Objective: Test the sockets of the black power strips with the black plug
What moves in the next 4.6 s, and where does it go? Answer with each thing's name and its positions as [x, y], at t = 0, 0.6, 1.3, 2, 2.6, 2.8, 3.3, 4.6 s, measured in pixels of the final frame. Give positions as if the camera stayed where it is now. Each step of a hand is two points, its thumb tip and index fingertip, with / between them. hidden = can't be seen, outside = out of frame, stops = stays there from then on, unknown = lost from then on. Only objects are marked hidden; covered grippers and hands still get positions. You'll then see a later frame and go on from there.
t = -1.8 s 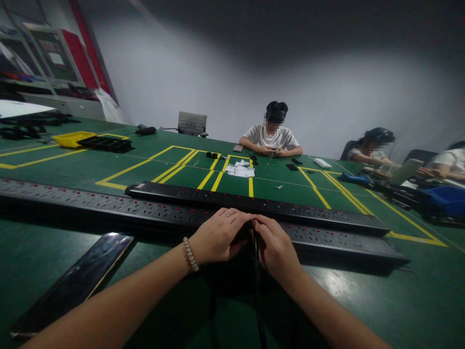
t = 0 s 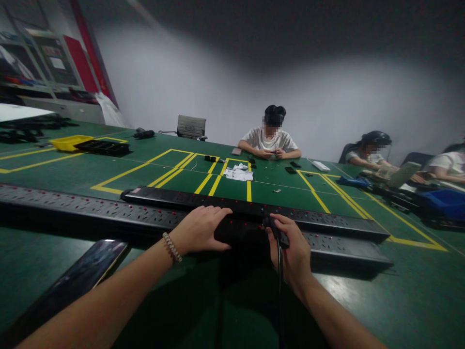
black plug with cord: [272, 225] [256, 226] [249, 229] [249, 231] [250, 229] [262, 221] [266, 224] [256, 229]
left hand: [230, 245]/[233, 213] [242, 246]/[248, 216] [241, 245]/[248, 217] [240, 243]/[249, 217] [241, 243]/[248, 219] [241, 243]/[249, 218] [243, 250]/[244, 212] [239, 248]/[249, 225]
right hand: [272, 231]/[273, 225] [258, 232]/[254, 223] [252, 233]/[244, 230] [254, 236]/[244, 230] [257, 236]/[246, 227] [265, 233]/[259, 222] [267, 230]/[268, 225] [260, 234]/[251, 228]

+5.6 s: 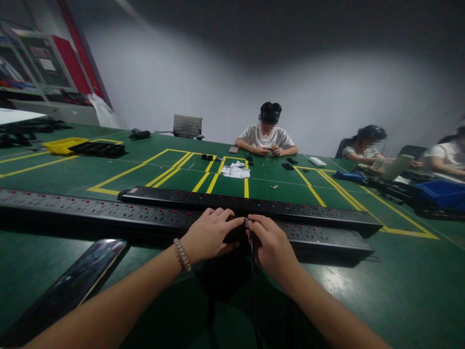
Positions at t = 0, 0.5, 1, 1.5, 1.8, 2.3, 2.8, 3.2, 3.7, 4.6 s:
long black power strip: [171, 220] [171, 219] [164, 218] [162, 218] [161, 219] [162, 219] [162, 219] [155, 217] stops
black plug with cord: [249, 227] [265, 214] [262, 224] [252, 224] [252, 226] [251, 226] [266, 221] [257, 224] [251, 225] [262, 218]
left hand: [236, 241]/[245, 220] [237, 242]/[245, 219] [224, 240]/[231, 208] [235, 243]/[244, 219] [238, 244]/[247, 221] [241, 243]/[246, 221] [237, 245]/[246, 214] [230, 241]/[238, 210] [238, 243]/[247, 220] [239, 244]/[246, 219]
right hand: [253, 231]/[244, 226] [267, 224]/[265, 216] [262, 228]/[262, 220] [254, 229]/[249, 224] [254, 231]/[248, 227] [256, 231]/[247, 224] [266, 227]/[265, 218] [258, 230]/[254, 219] [255, 232]/[247, 221] [263, 226]/[262, 216]

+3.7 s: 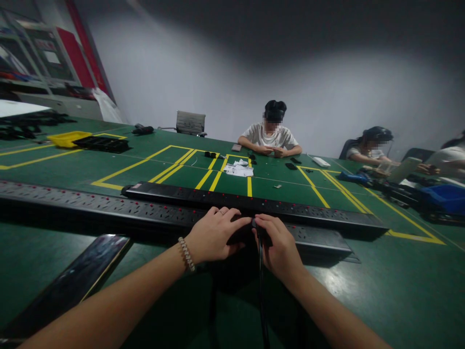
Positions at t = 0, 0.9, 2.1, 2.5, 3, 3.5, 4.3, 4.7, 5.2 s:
long black power strip: [158, 214] [157, 214] [150, 213] [149, 214] [149, 213] [143, 212] stops
black plug with cord: [256, 225] [268, 219] [258, 226] [259, 227] [275, 218] [268, 222] [258, 224] [258, 225] [276, 215]
left hand: [242, 243]/[251, 220] [243, 243]/[250, 219] [241, 249]/[256, 217] [242, 248]/[258, 217] [247, 245]/[249, 208] [235, 242]/[242, 209] [240, 242]/[255, 216] [240, 242]/[255, 217] [245, 244]/[250, 210]
right hand: [259, 232]/[252, 221] [269, 226]/[268, 217] [265, 235]/[254, 222] [265, 235]/[255, 220] [274, 225]/[276, 215] [268, 229]/[267, 219] [264, 233]/[255, 220] [264, 234]/[254, 222] [275, 224]/[274, 214]

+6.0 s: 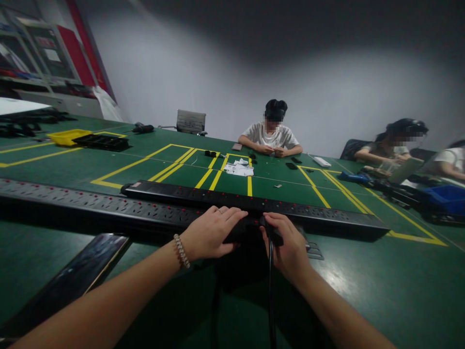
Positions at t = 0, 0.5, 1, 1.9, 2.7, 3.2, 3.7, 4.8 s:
left hand: [236, 242]/[248, 215] [235, 243]/[251, 217] [235, 243]/[251, 218] [235, 243]/[250, 218] [236, 244]/[253, 219] [236, 243]/[259, 222] [236, 244]/[258, 221] [247, 246]/[239, 219]
right hand: [266, 230]/[263, 220] [265, 231]/[259, 221] [266, 229]/[260, 221] [266, 229]/[264, 222] [263, 231]/[257, 227] [264, 232]/[256, 227] [264, 233]/[255, 227] [264, 238]/[260, 228]

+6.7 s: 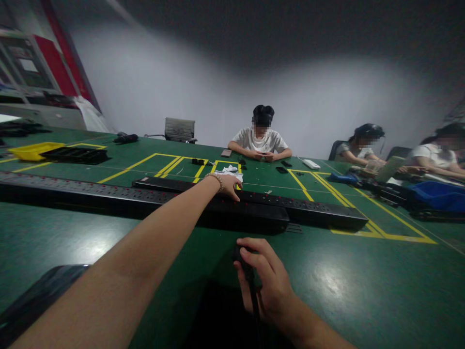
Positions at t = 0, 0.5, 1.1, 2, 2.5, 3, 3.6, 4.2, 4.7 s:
long black power strip: [250, 198] [248, 196] [230, 181] [315, 250] [340, 266] [350, 267] [337, 271] [329, 272] [327, 273]
black plug with cord: [240, 255] [235, 255] [237, 256] [246, 319] [256, 303] [265, 290] [250, 242] [245, 245] [239, 246]
left hand: [239, 200]/[241, 188] [240, 203]/[244, 189] [235, 189]/[243, 175] [312, 269]/[297, 237] [340, 290]/[311, 252] [342, 276]/[323, 245] [214, 270]/[221, 235] [227, 267]/[230, 238] [228, 265]/[229, 238]
right hand: [246, 265]/[238, 253] [241, 267]/[233, 254] [241, 269]/[235, 256] [240, 345]/outside unknown

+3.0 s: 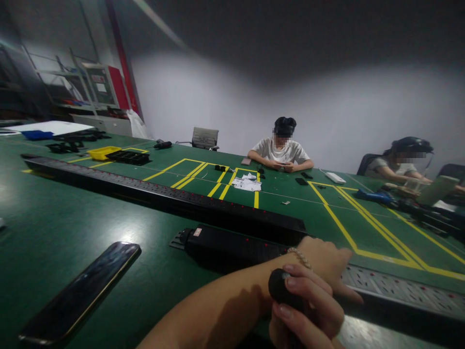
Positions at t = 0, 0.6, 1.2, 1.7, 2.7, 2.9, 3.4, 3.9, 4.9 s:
long black power strip: [372, 289] [355, 287] [346, 286] [344, 285] [348, 285] [350, 286] [347, 288] [349, 289] [337, 280]
black plug with cord: [282, 287] [268, 246] [264, 248] [258, 248] [256, 251] [257, 251] [257, 252] [274, 241] [262, 243]
left hand: [362, 296]/[343, 262] [234, 267]/[240, 238] [245, 267]/[249, 241] [246, 265]/[248, 241] [245, 266]/[253, 245] [245, 266]/[253, 246] [247, 266]/[252, 245] [248, 268]/[255, 244] [229, 253]/[237, 222]
right hand: [280, 300]/[280, 315] [270, 250]/[273, 244] [264, 250]/[263, 244] [260, 250]/[256, 243] [260, 256]/[254, 253] [259, 257]/[253, 252] [263, 260]/[255, 250] [276, 257]/[267, 251] [270, 255]/[264, 248]

